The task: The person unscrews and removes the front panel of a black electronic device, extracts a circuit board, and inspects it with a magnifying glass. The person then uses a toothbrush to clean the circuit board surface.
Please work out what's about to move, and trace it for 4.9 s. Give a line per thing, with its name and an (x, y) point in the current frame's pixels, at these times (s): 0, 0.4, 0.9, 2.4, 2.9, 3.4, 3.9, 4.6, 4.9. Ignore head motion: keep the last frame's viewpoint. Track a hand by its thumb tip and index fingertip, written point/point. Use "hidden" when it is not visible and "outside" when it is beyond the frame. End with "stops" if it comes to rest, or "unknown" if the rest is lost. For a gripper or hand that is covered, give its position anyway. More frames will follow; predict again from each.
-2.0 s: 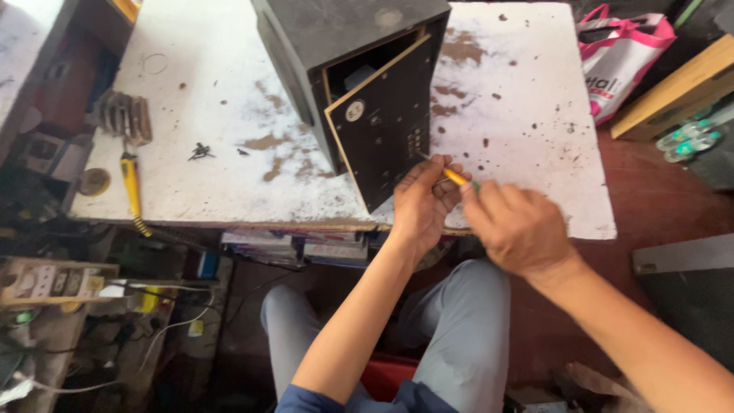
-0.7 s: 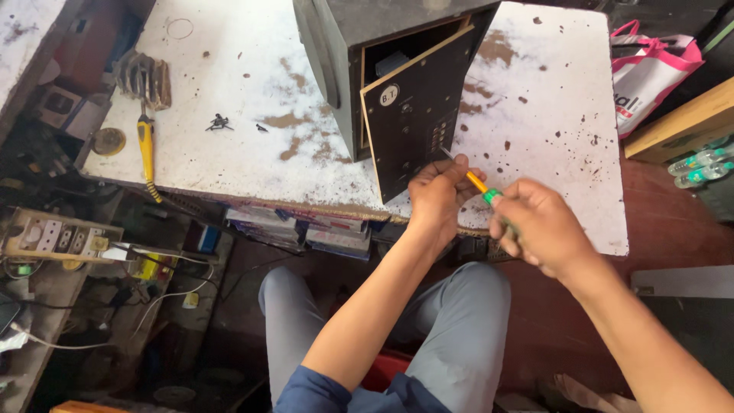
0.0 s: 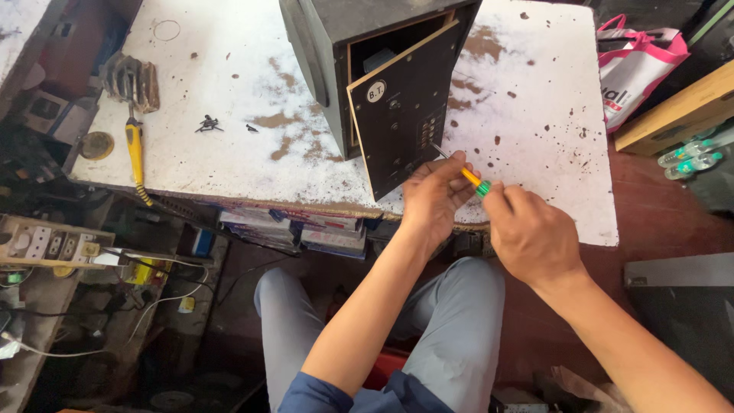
green and yellow screwdriver: (477, 182) (482, 183) (479, 189) (531, 179) (509, 182) (522, 184) (503, 186) (467, 183) (465, 180)
left hand: (458, 155)/(456, 162) (447, 159)/(462, 157) (453, 164)/(463, 152) (430, 146)/(441, 144) (435, 137)/(426, 145) (437, 137)/(433, 141) (389, 219)/(382, 195) (268, 126)/(262, 122) (335, 152)/(330, 138)
right hand: (481, 207)/(496, 187) (496, 202)/(504, 193) (490, 205)/(489, 203) (532, 199)/(532, 200) (512, 200)/(512, 204) (526, 200)/(525, 209) (504, 206)/(507, 179) (470, 198)/(476, 176) (468, 198)/(475, 176)

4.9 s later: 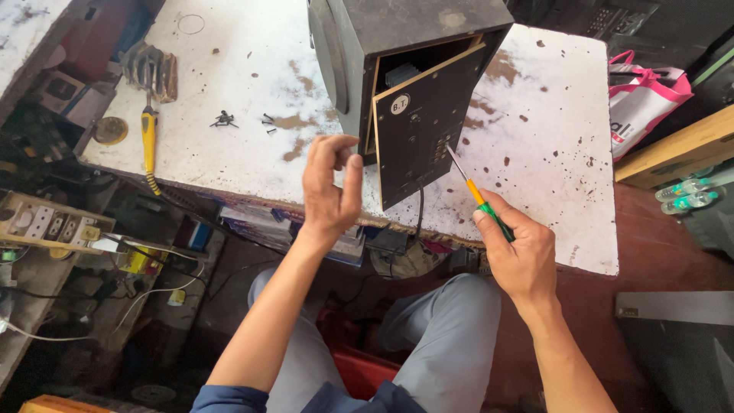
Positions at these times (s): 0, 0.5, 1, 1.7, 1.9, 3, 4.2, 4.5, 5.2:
green and yellow screwdriver: (477, 196) (484, 191) (485, 179) (490, 185) (485, 191) (481, 190) (485, 177) (489, 170) (487, 177)
left hand: (354, 158)/(351, 144) (396, 175)/(385, 155) (394, 175)/(377, 174) (393, 179)/(383, 157) (395, 183)/(378, 168) (459, 160)/(468, 162) (460, 155)/(468, 151) (456, 154)/(469, 152) (466, 154)/(469, 157)
right hand: (479, 215)/(486, 194) (497, 205)/(487, 191) (500, 199)/(506, 192) (496, 199)/(498, 186) (489, 206)/(487, 198) (490, 207)/(493, 221) (493, 200)/(503, 184) (503, 184)/(509, 196) (504, 203)/(504, 185)

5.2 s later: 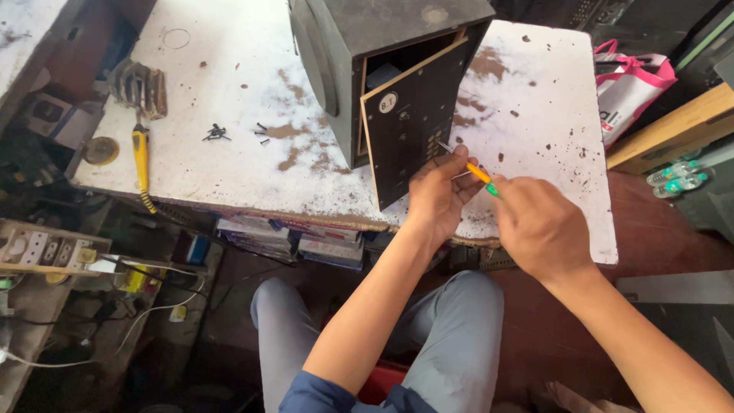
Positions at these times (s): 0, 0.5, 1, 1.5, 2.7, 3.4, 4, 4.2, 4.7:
green and yellow screwdriver: (483, 178) (485, 180) (477, 184) (471, 187) (532, 211) (495, 170) (459, 135) (446, 139) (436, 157)
left hand: (460, 155)/(463, 157) (463, 150)/(472, 157) (458, 152)/(460, 156) (439, 150)/(444, 138) (435, 143)/(434, 146) (390, 187)/(376, 183) (383, 190)/(378, 162) (383, 190)/(374, 167) (384, 190)/(372, 165)
right hand: (501, 203)/(500, 185) (501, 207)/(505, 192) (500, 218)/(504, 204) (492, 218)/(490, 200) (542, 234)/(555, 223) (454, 174)/(459, 171) (435, 142)/(442, 136) (432, 146)/(440, 138) (429, 153)/(441, 145)

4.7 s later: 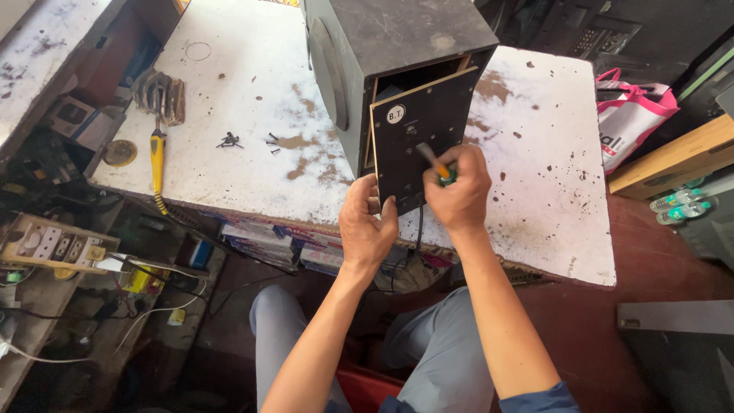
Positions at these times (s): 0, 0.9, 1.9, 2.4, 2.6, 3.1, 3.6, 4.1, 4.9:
green and yellow screwdriver: (442, 171) (476, 211) (485, 207) (483, 208) (478, 214) (479, 215) (479, 216) (481, 213) (514, 218)
left hand: (390, 201)/(380, 177) (400, 200)/(386, 193) (421, 221)/(407, 210) (469, 180)/(467, 192) (463, 183)/(470, 187) (469, 182)/(469, 190) (466, 182)/(468, 190) (469, 181)/(467, 188) (441, 162)/(453, 158)
right hand: (435, 167)/(447, 160) (478, 231)/(476, 207) (504, 218)/(505, 211) (489, 229)/(502, 218) (490, 233)/(496, 223) (494, 237)/(500, 225) (488, 243)/(499, 228) (490, 243)/(503, 224) (522, 243)/(534, 227)

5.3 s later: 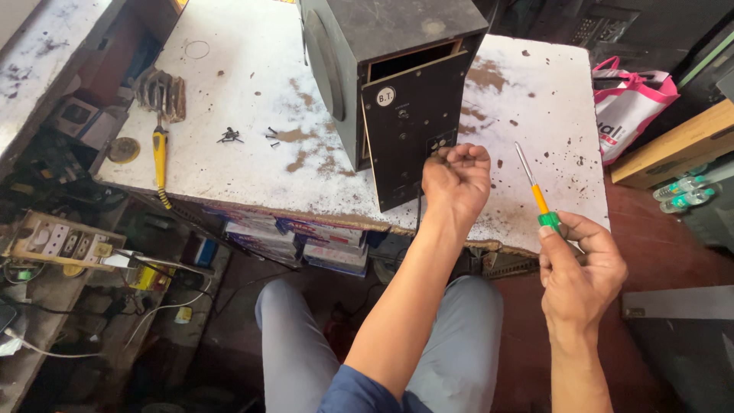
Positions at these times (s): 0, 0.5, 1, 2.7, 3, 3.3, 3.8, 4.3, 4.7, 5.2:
green and yellow screwdriver: (541, 203) (542, 209) (545, 213) hidden (556, 240) (533, 201) (506, 178) stops
black wooden speaker panel: (413, 127) (409, 128) (410, 127) (399, 132) (399, 132) (399, 132) (415, 147) (477, 221) (460, 230) (364, 227)
green circuit board with heatsink: hidden hidden hidden hidden hidden hidden (377, 110) (430, 155) (427, 160) (411, 178)
left hand: (447, 149)/(446, 150) (449, 152)/(443, 149) (436, 143)/(443, 144) (237, 175)/(234, 176) (245, 157)/(241, 150) (316, 171)/(301, 152) (376, 197)/(369, 181) (428, 260)/(435, 243) (408, 255)/(412, 239) (342, 203)/(345, 194)

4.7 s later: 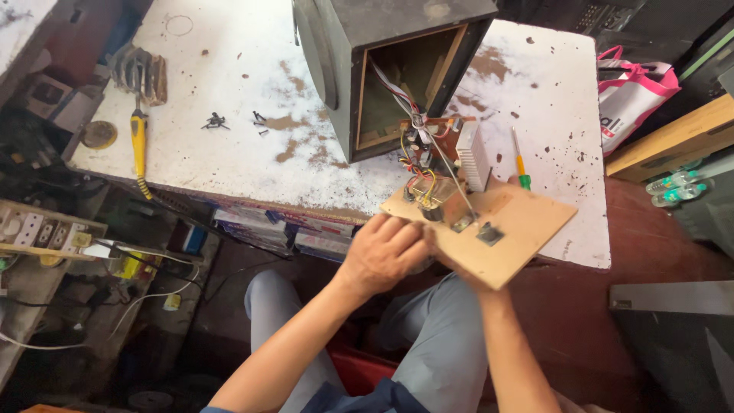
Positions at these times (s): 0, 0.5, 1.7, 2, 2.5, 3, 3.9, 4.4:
black wooden speaker panel: (482, 226) (382, 223) (390, 192) (372, 189) stops
green circuit board with heatsink: (445, 149) (429, 169) (440, 175) (438, 166) (441, 177) (396, 174) (389, 168) (389, 168)
black speaker cabinet: (385, 52) (385, 52) (435, 28) (424, 31) stops
left hand: (425, 250)/(429, 234) (354, 194)/(358, 184) (358, 109)/(361, 35) (348, 116)/(337, 87) (360, 227)/(351, 219) (361, 206)/(346, 167) (417, 386)/(425, 330) (308, 286)/(341, 300)
right hand: (435, 244)/(449, 215) (390, 267)/(408, 252) (342, 232)/(351, 200) (396, 226)/(402, 214) (407, 209)/(493, 142) (366, 214)/(434, 155) (420, 290)/(353, 276) (330, 331)/(322, 315)

